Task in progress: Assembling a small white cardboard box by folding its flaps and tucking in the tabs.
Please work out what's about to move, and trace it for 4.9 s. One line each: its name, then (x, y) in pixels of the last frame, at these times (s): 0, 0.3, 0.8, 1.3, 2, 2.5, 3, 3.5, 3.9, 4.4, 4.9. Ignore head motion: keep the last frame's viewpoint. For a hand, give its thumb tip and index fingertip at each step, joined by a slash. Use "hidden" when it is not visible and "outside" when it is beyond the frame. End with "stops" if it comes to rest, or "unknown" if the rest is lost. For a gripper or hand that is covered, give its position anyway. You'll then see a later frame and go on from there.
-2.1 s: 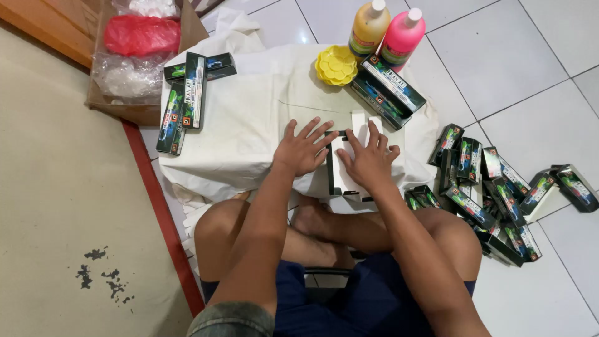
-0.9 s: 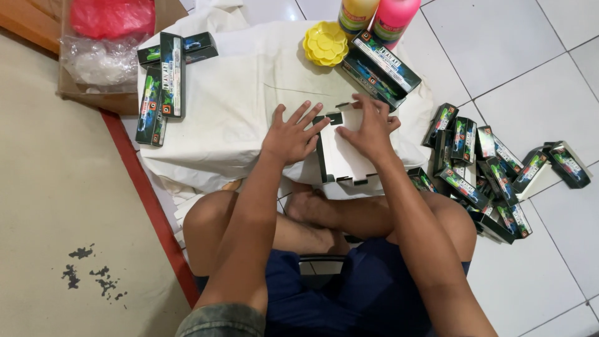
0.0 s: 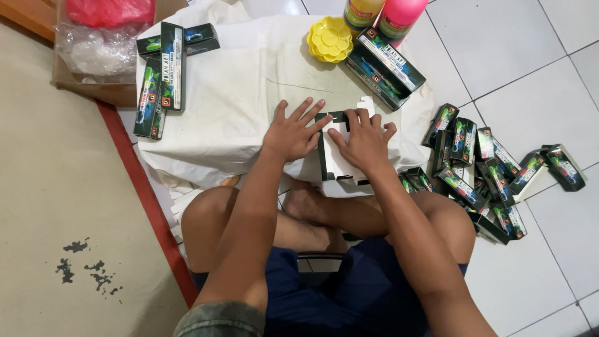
right hand: (331, 128)/(347, 114) (330, 136)/(346, 117) (336, 125)/(349, 110) (338, 142)/(347, 119) (353, 127)/(352, 120) (353, 123)/(353, 122) (352, 127)/(351, 126) (355, 125)/(352, 124) (351, 133)/(350, 128) (348, 121)/(352, 120) (338, 134)/(357, 97)

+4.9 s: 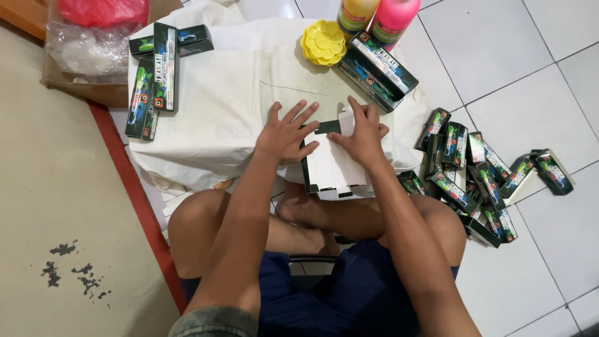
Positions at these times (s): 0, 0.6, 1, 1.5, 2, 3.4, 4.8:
small dark printed cardboard box with white interior: (335, 154) (334, 156) (334, 156) (335, 156) (321, 151) stops
left hand: (318, 143)/(318, 124) (319, 143)/(323, 122) (319, 143)/(323, 123) (313, 140)/(308, 133) (299, 142)/(296, 128) (308, 130)/(309, 120) (314, 133)/(319, 121)
right hand: (330, 136)/(349, 100) (338, 134)/(345, 125) (343, 131)/(347, 117) (332, 143)/(334, 123) (324, 140)/(318, 120) (322, 138)/(319, 127) (324, 139)/(324, 122)

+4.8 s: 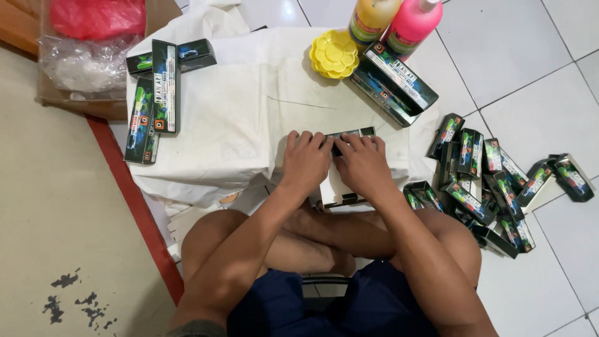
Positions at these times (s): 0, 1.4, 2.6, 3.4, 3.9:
left hand: (326, 152)/(331, 140) (338, 168)/(331, 146) (330, 153)/(325, 131) (316, 146)/(305, 149) (304, 136)/(306, 126)
right hand: (337, 159)/(336, 140) (351, 152)/(346, 133) (346, 148)/(340, 127) (356, 156)/(356, 147) (357, 147)/(360, 131)

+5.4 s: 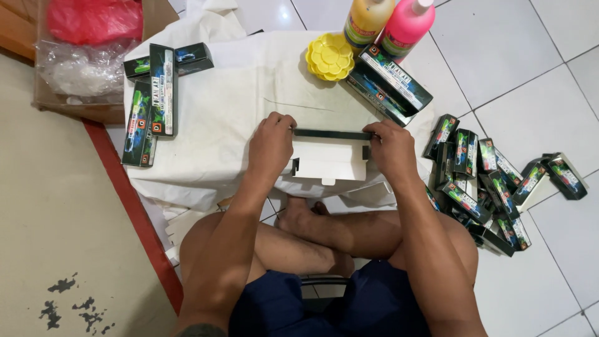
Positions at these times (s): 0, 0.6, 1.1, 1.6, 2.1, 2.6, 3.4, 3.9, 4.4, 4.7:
left hand: (285, 131)/(292, 127) (289, 136)/(297, 132) (285, 135)/(295, 136) (285, 142)/(295, 142) (302, 144)/(299, 139) (306, 145)/(304, 136) (315, 146)/(310, 131) (315, 154)/(310, 144) (313, 146)/(311, 143) (315, 154)/(312, 144)
right hand: (376, 136)/(366, 130) (375, 137)/(366, 131) (375, 142)/(368, 136) (372, 147)/(362, 143) (369, 148)/(358, 139) (358, 146)/(357, 139) (356, 143)/(353, 134) (356, 148)/(354, 135) (352, 135)/(362, 104) (356, 136)/(366, 103)

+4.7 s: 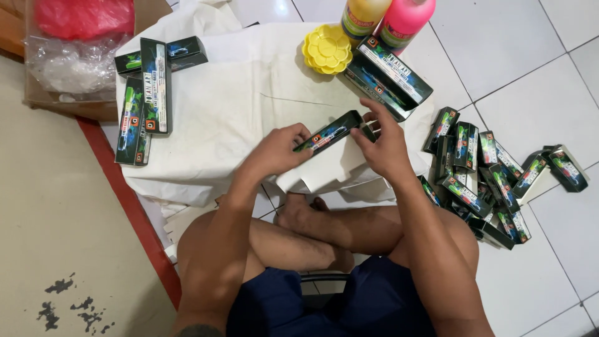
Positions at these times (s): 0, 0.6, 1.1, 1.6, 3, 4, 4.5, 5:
small dark printed cardboard box with white interior: (327, 149) (327, 148) (329, 152) (327, 150) (322, 147) (322, 141) (310, 125) (300, 132)
left hand: (313, 151)/(309, 141) (317, 147)/(317, 138) (313, 140)/(321, 136) (303, 134)/(306, 137) (298, 149)/(301, 144) (307, 138)/(302, 127) (326, 134)/(318, 127) (300, 110)/(298, 108)
right hand: (355, 132)/(364, 99) (351, 129)/(354, 119) (355, 140)/(356, 114) (356, 137)/(353, 140) (347, 148)/(345, 140) (340, 151)/(344, 145) (319, 155)/(325, 156) (307, 160)/(317, 166)

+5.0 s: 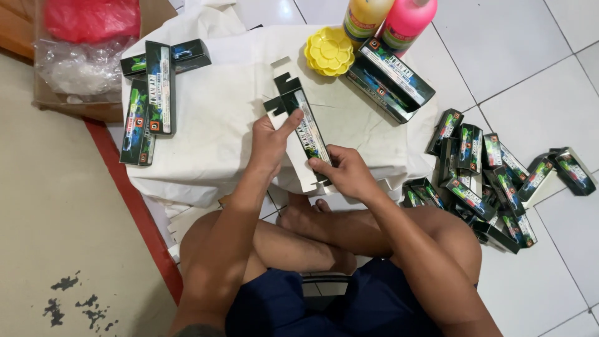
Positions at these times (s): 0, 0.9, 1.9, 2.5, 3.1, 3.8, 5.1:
small dark printed cardboard box with white interior: (301, 133) (303, 135) (324, 126) (301, 125) (315, 112) (313, 127) (285, 162)
left hand: (302, 112)/(299, 109) (309, 115)/(302, 111) (321, 124)/(319, 123) (309, 114)/(295, 107) (337, 137)/(326, 142) (323, 125)/(316, 127) (251, 108)/(268, 127)
right hand: (309, 161)/(318, 168) (316, 162)/(324, 166) (326, 151)/(319, 139) (309, 169)/(313, 168) (320, 152)/(320, 151) (319, 152)/(322, 165) (296, 182)/(304, 191)

